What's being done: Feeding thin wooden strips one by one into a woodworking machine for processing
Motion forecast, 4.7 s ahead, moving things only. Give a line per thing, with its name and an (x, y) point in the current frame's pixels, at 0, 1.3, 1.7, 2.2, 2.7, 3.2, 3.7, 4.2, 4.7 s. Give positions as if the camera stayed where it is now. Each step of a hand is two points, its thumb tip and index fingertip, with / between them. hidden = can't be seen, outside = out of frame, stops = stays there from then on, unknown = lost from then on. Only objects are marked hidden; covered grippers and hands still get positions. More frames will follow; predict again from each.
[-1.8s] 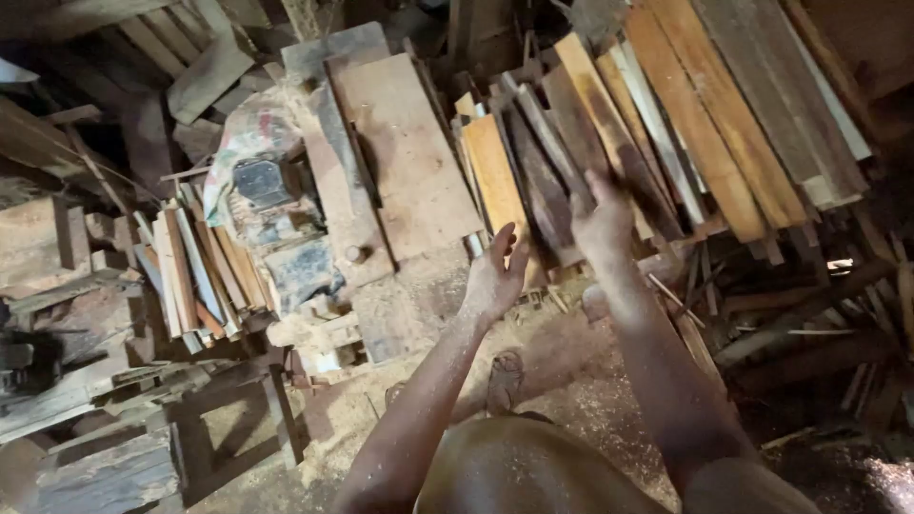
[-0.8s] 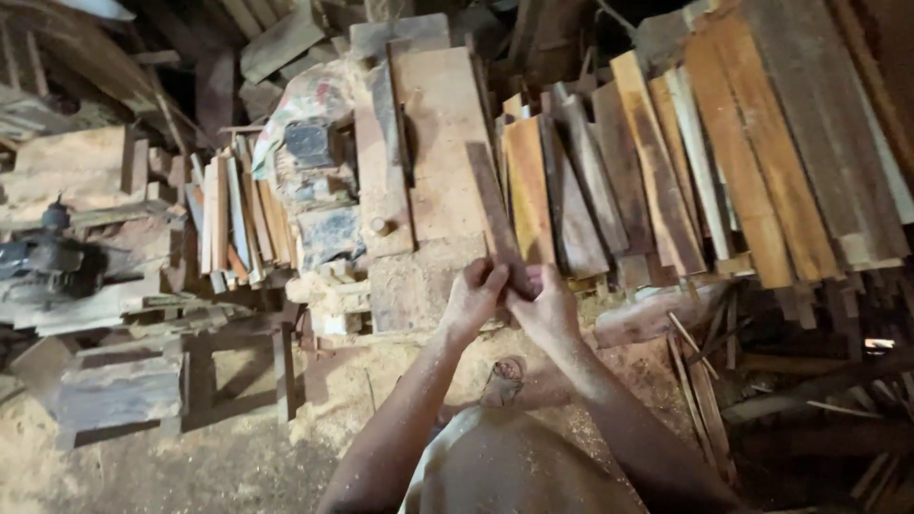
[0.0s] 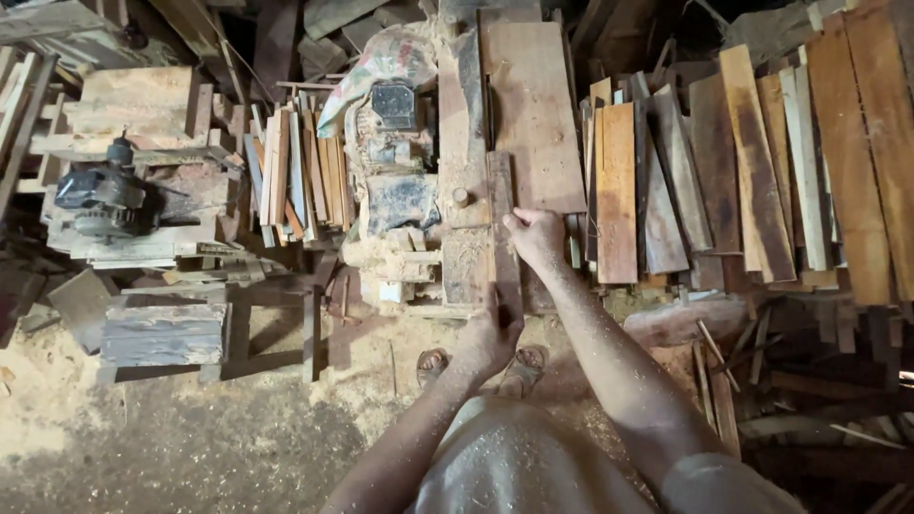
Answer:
reddish-brown wooden slat: (503, 228) (495, 159) (494, 133) (503, 237) (526, 193) (502, 229) (500, 221) (499, 193) (495, 149)
left hand: (523, 328)/(494, 286) (507, 273)/(497, 234) (518, 237)/(499, 192) (515, 298)/(503, 301) (506, 298)/(494, 266) (521, 337)/(493, 281) (515, 324)/(498, 267) (510, 295)/(498, 241) (511, 253)/(497, 203)
right hand: (499, 221)/(510, 214) (498, 201)/(508, 194) (495, 174)/(505, 168) (517, 266)/(514, 261) (519, 215)/(522, 222) (500, 224)/(507, 218) (500, 211)/(507, 204) (495, 188)/(502, 181) (488, 191)/(500, 184)

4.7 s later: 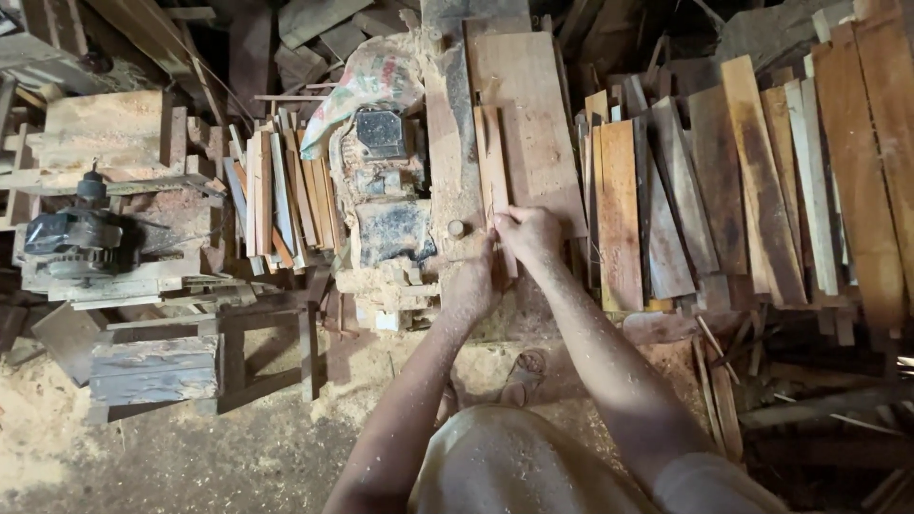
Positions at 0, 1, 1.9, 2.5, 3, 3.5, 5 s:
reddish-brown wooden slat: (493, 178) (527, 262) (509, 276) (503, 267) (500, 250) (495, 217) (520, 318)
thin pinkish wooden strip: hidden (560, 245) (537, 217) (577, 196) (576, 210) stops
left hand: (514, 287)/(497, 235) (530, 322)/(533, 313) (522, 346)/(518, 337) (509, 345)/(500, 332) (529, 363)/(503, 304) (503, 329)/(499, 274) (530, 347)/(529, 385)
right hand: (487, 222)/(499, 213) (568, 266)/(568, 282) (524, 270)/(533, 279) (554, 229)/(564, 223) (493, 236)/(498, 228) (491, 208)/(494, 203) (515, 323)/(507, 295)

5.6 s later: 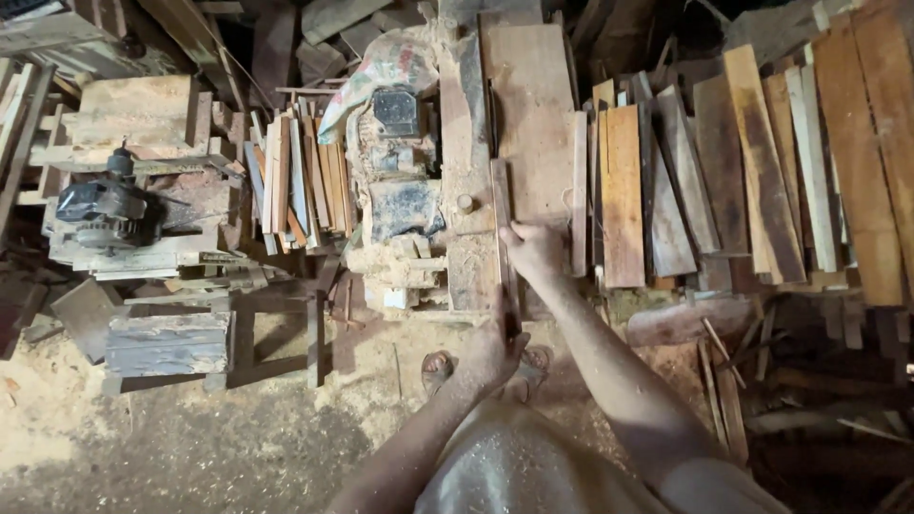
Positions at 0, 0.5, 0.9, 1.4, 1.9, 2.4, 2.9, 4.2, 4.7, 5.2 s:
reddish-brown wooden slat: (504, 240) (499, 219) (497, 186) (493, 151) (503, 225) (519, 254) (526, 253) (290, 194) (306, 158) (322, 176)
thin pinkish wooden strip: (580, 193) (580, 193) (580, 193) (580, 193) (580, 193) (580, 193) (577, 186) (297, 189) (316, 155) (334, 177)
thin pinkish wooden strip: hidden hidden hidden hidden hidden (541, 248) (553, 251) (266, 185) (289, 148) (285, 147)
left hand: (533, 341)/(504, 290) (515, 328)/(505, 273) (512, 291)/(504, 236) (517, 249)/(507, 200) (532, 306)/(500, 275) (540, 311)/(534, 305) (556, 310)/(542, 298) (299, 236)/(294, 232) (308, 194)/(300, 189) (288, 209)/(305, 213)
right hand: (492, 233)/(503, 226) (495, 212)/(504, 206) (491, 192)/(498, 195) (502, 193)/(507, 193) (499, 275)/(517, 271) (542, 278)/(548, 275) (559, 256)/(581, 264) (296, 258)/(302, 242) (303, 202)/(335, 190) (324, 228)/(319, 220)

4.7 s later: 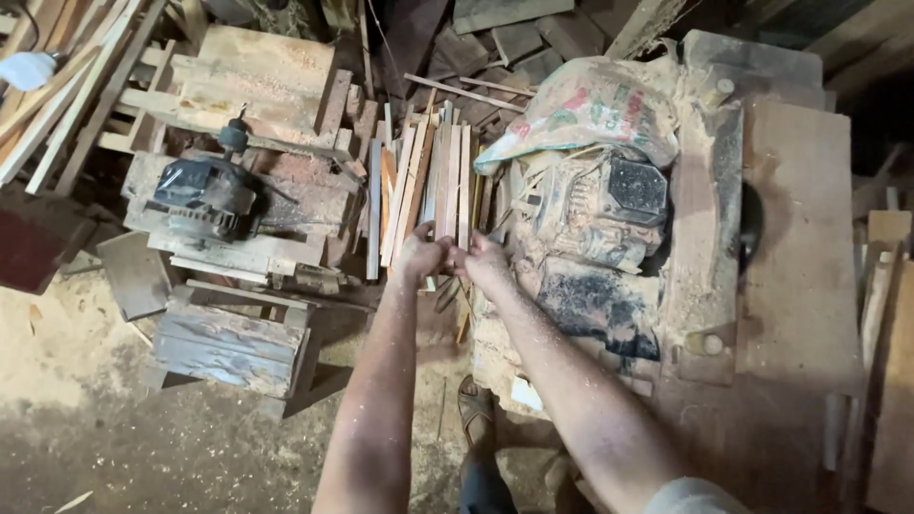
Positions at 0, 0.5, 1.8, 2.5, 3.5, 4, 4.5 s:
reddish-brown wooden slat: (448, 186) (456, 210) stops
thin pinkish wooden strip: (464, 187) (474, 217) stops
thin pinkish wooden strip: (454, 186) (484, 208) hidden hidden hidden hidden hidden
pale grey wooden slat: hidden hidden outside outside (769, 425) (757, 394) (748, 352)
left hand: (455, 241)/(439, 226) (473, 294)/(477, 290) outside/(908, 451) outside outside/(729, 488) outside/(723, 463) (731, 490)/(728, 426)
right hand: (445, 248)/(475, 234) (469, 293)/(461, 277) outside outside (734, 391)/(739, 378) (738, 370)/(740, 356) (715, 366)/(716, 354)

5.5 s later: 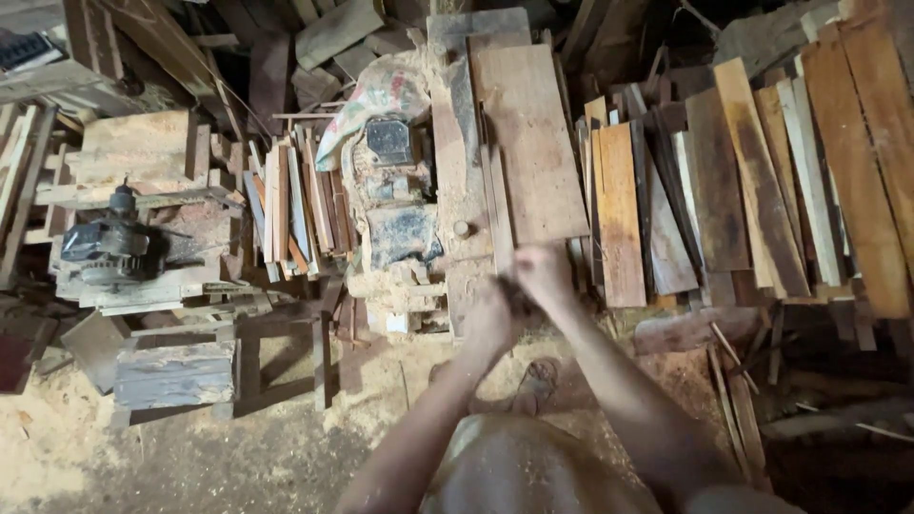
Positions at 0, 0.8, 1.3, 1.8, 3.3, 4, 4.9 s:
pale grey wooden slat: (500, 221) (515, 263) (502, 251) (500, 234) (523, 254) (510, 262) (495, 232)
thin cream wooden strip: hidden hidden hidden hidden (561, 259) (543, 207) (543, 207)
left hand: (528, 303)/(516, 285) (538, 355)/(520, 331) (527, 362)/(505, 306) (504, 342)/(502, 286) (545, 327)/(536, 321) (530, 359)/(529, 348) (510, 344)/(504, 296)
right hand: (511, 264)/(509, 259) (510, 257)/(514, 249) (494, 245)/(503, 236) (494, 227)/(502, 219) (542, 300)/(557, 294) (498, 285)/(519, 292) (481, 224)/(487, 223)

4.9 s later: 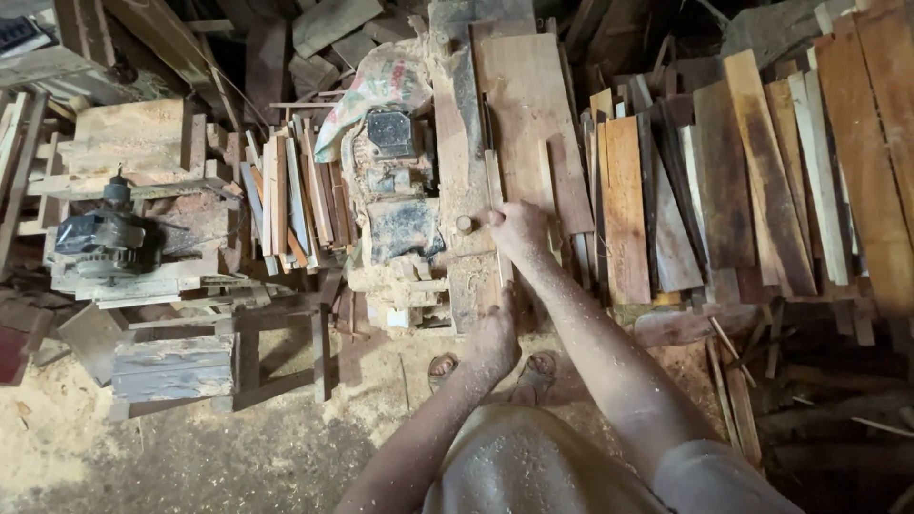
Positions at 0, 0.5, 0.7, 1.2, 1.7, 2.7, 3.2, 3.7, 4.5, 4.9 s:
pale grey wooden slat: (498, 228) (495, 198) (495, 182) (492, 158) (519, 315) (503, 242) (498, 208) (493, 171) (507, 264) (558, 207)
left hand: (513, 341)/(507, 293) (516, 308)/(502, 258) (514, 292)/(503, 246) (514, 254)/(500, 216) (531, 361)/(527, 365) (530, 360)/(510, 305) (515, 325)/(505, 276) (525, 280)/(506, 246) (530, 337)/(517, 332) (568, 284)/(557, 273)
right hand: (484, 220)/(491, 219) (501, 245)/(503, 242) (502, 232)/(500, 229) (498, 203)/(495, 203) (531, 324)/(514, 300) (497, 239)/(502, 248) (503, 225)/(504, 233) (501, 225)/(500, 223) (518, 322)/(517, 322) (604, 254)/(607, 251)

